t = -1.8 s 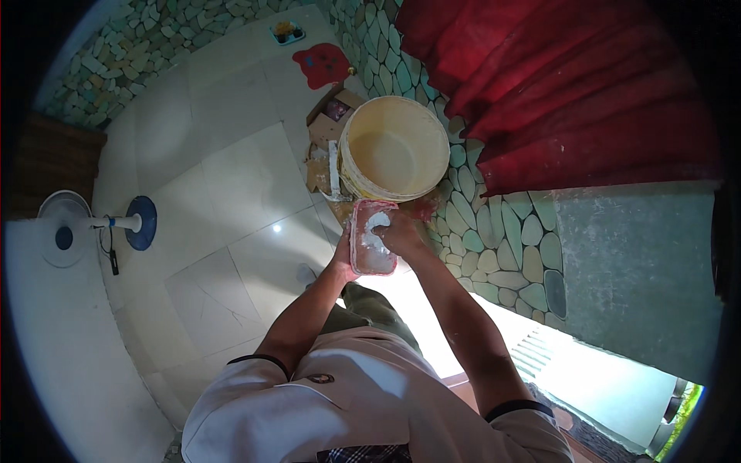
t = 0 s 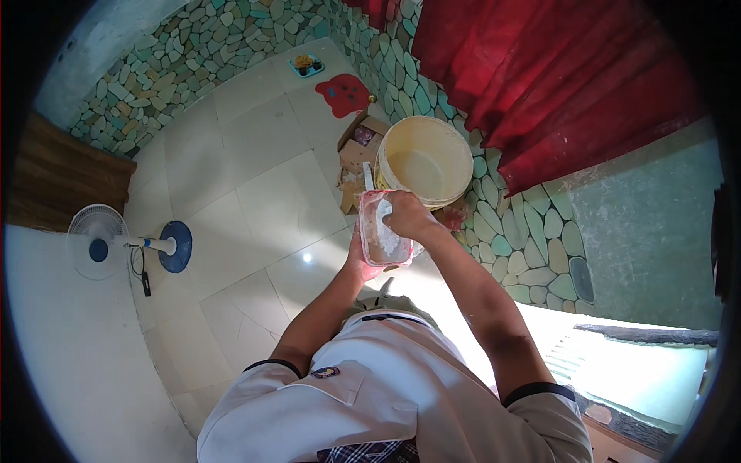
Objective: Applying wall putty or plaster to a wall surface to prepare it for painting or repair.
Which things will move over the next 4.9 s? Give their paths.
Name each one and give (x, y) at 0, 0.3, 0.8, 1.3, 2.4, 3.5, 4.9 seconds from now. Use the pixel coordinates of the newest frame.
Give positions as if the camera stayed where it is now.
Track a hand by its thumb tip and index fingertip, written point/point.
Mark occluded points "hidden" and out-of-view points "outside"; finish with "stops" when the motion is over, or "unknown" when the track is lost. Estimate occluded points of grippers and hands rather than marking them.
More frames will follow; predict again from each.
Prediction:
red rectangular plastic tub coated in white putty: (386, 228) (381, 227) (377, 228) (377, 232) (367, 232) (395, 228) (434, 208)
left hand: (361, 214)/(390, 211) (357, 214)/(388, 208) (352, 214)/(387, 210) (350, 216)/(380, 212) (345, 216)/(374, 214) (377, 207)/(404, 206) (424, 190)/(446, 189)
right hand: (387, 221)/(387, 204) (382, 241)/(383, 221) (379, 252)/(380, 233) (377, 234)/(378, 215) (364, 230)/(369, 219) (401, 227)/(395, 217) (436, 211)/(434, 198)

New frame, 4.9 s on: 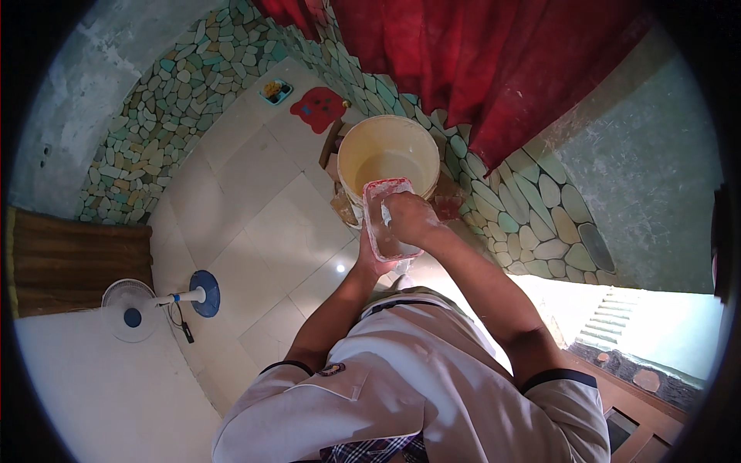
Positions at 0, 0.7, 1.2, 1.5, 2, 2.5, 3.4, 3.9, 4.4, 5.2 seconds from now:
red rectangular plastic tub coated in white putty: (391, 220) (390, 218) (392, 217) (397, 219) (399, 219) (397, 215) (377, 225) (327, 250) stops
left hand: (375, 205)/(401, 195) (375, 204)/(401, 194) (379, 206)/(399, 194) (403, 233)/(403, 191) (396, 223)/(406, 195) (380, 202)/(401, 192) (364, 219)/(379, 208) (323, 236)/(347, 233) stops
right hand: (390, 225)/(388, 210) (381, 222)/(385, 208) (392, 207)/(388, 199) (402, 218)/(391, 208) (404, 223)/(396, 210) (403, 221)/(393, 202) (430, 195)/(420, 184) (410, 249)/(407, 248) (398, 252)/(405, 246) (391, 247)/(397, 249)

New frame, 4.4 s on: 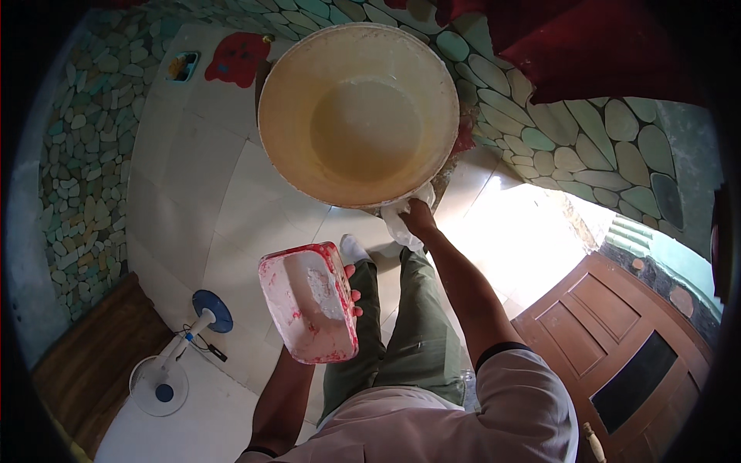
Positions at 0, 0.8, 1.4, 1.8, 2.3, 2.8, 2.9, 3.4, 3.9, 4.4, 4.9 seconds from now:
red rectangular plastic tub coated in white putty: (309, 302) (304, 311) (307, 313) (307, 317) (305, 319) (311, 315) (312, 315) (318, 312) (340, 294) (375, 261) (400, 267)
left hand: (295, 293)/(329, 261) (292, 299)/(329, 267) (288, 294)/(333, 271) (293, 298)/(337, 280) (285, 300)/(329, 280) unknown
right hand: (400, 213)/(406, 200) (387, 206)/(395, 204) (382, 211)/(396, 204) (382, 212)/(396, 202) (382, 220)/(393, 208) (381, 221)/(393, 208) (380, 222)/(392, 209) (389, 209)/(397, 205) (403, 210)/(411, 203) (424, 221)/(424, 215) (414, 262)/(412, 239)

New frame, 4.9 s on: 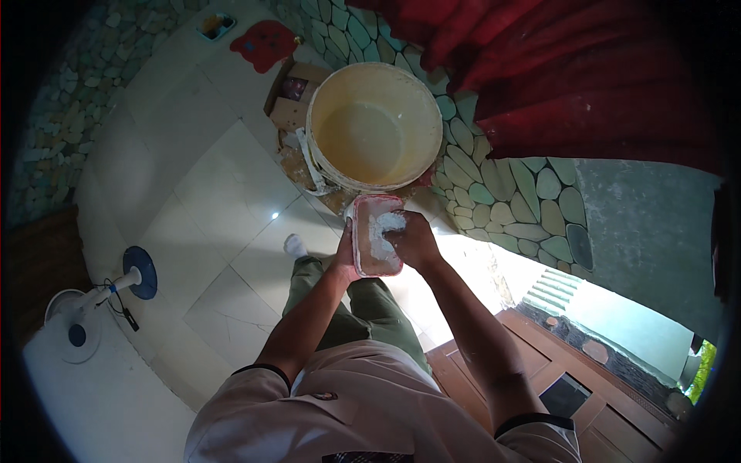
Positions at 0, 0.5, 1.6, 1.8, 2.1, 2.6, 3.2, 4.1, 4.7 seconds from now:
red rectangular plastic tub coated in white putty: (377, 235) (369, 231) (293, 210) (285, 211) (290, 214) (288, 217) (289, 219) (346, 203) (321, 234)
left hand: (359, 214)/(389, 207) (345, 205)/(385, 201) (267, 194)/(306, 178) (253, 194)/(297, 180) (246, 196)/(298, 182) (243, 202)/(292, 184) (248, 201)/(296, 188) (308, 189)/(359, 176) (303, 235)/(331, 204)
right hand: (388, 235)/(388, 220) (375, 223)/(383, 200) (299, 260)/(302, 227) (299, 259)/(299, 227) (298, 230)/(298, 208) (281, 212)/(286, 182) (270, 219)/(271, 186) (336, 223)/(329, 190) (446, 197)/(426, 184)

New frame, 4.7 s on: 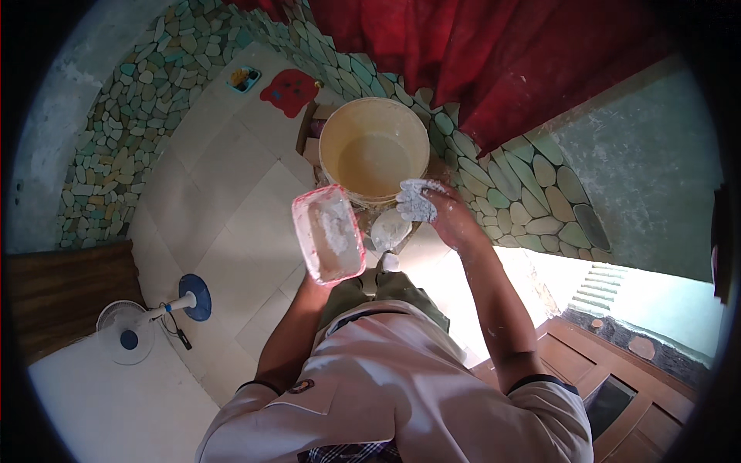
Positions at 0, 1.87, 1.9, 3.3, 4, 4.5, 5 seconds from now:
red rectangular plastic tub coated in white putty: (329, 235) (311, 261) (311, 261) (334, 265) (374, 247) (356, 242) (342, 248)
left hand: (313, 235)/(337, 212) (309, 237)/(342, 229) (309, 237)/(342, 230) (320, 246)/(347, 239) (352, 231)/(376, 230) (333, 223)/(365, 219) (322, 227)/(351, 220)
right hand: (422, 192)/(405, 184) (371, 248)/(375, 246) (371, 249)/(374, 248) (379, 239)/(390, 235) (390, 245)/(389, 239) (363, 253)/(363, 240) (346, 239)/(345, 234)

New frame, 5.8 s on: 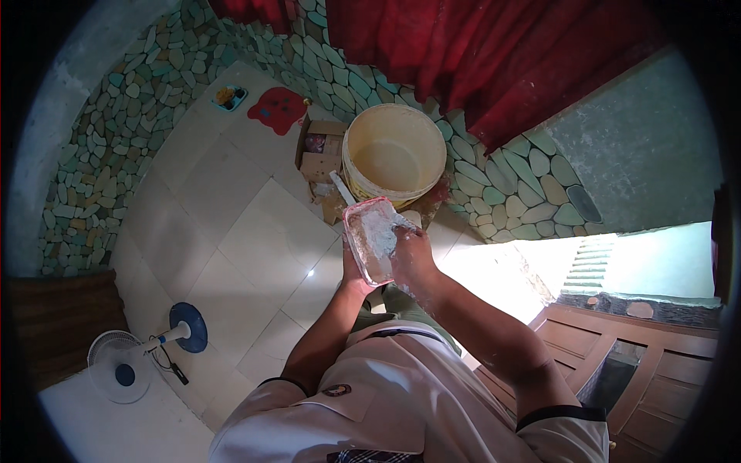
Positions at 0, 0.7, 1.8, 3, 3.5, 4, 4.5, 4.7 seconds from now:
red rectangular plastic tub coated in white putty: (376, 241) (370, 245) (374, 241) (358, 260) (353, 270) (354, 264) stops
left hand: (357, 221)/(382, 210) (345, 225)/(375, 216) (378, 241)/(384, 212) (344, 240)/(365, 240) (334, 254)/(360, 247) (336, 248)/(361, 241) stops
right hand: (393, 225)/(381, 218) (372, 243)/(369, 229) (401, 230)/(396, 223) (393, 249)/(394, 248) (391, 249)/(391, 251) (399, 245)/(399, 249) (395, 242)/(401, 240) (391, 244)/(400, 237)

